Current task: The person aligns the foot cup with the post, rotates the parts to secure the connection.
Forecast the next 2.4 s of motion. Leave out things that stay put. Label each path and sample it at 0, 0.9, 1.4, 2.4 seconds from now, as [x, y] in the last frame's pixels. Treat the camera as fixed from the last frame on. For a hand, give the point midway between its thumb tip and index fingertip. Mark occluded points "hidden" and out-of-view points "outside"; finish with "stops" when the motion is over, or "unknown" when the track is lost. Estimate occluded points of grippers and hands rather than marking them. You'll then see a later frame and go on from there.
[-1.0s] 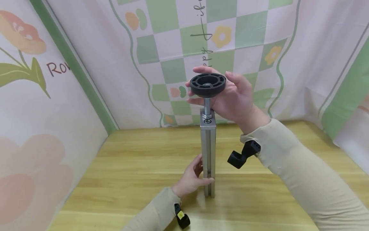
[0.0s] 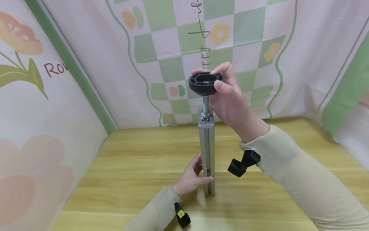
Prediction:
right hand: [221, 78] [222, 84] [224, 72] [212, 69]

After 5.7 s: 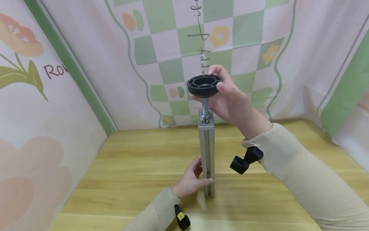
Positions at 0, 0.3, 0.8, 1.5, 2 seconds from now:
right hand: [219, 80] [218, 84] [225, 80] [229, 81] [219, 63]

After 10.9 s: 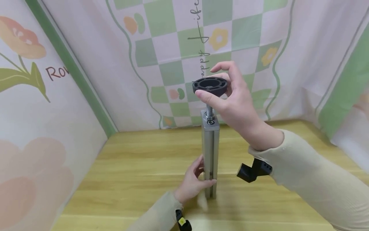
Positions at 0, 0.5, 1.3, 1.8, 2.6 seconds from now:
black foot cup with threaded stem: [210, 89] [237, 90] [258, 139] [256, 154] [251, 163]
silver aluminum post: [210, 154] [205, 148] [200, 158] [198, 164] [195, 166]
left hand: [220, 165] [207, 161] [196, 164] [193, 167] [193, 167]
right hand: [212, 84] [241, 82] [263, 142] [260, 156] [255, 164]

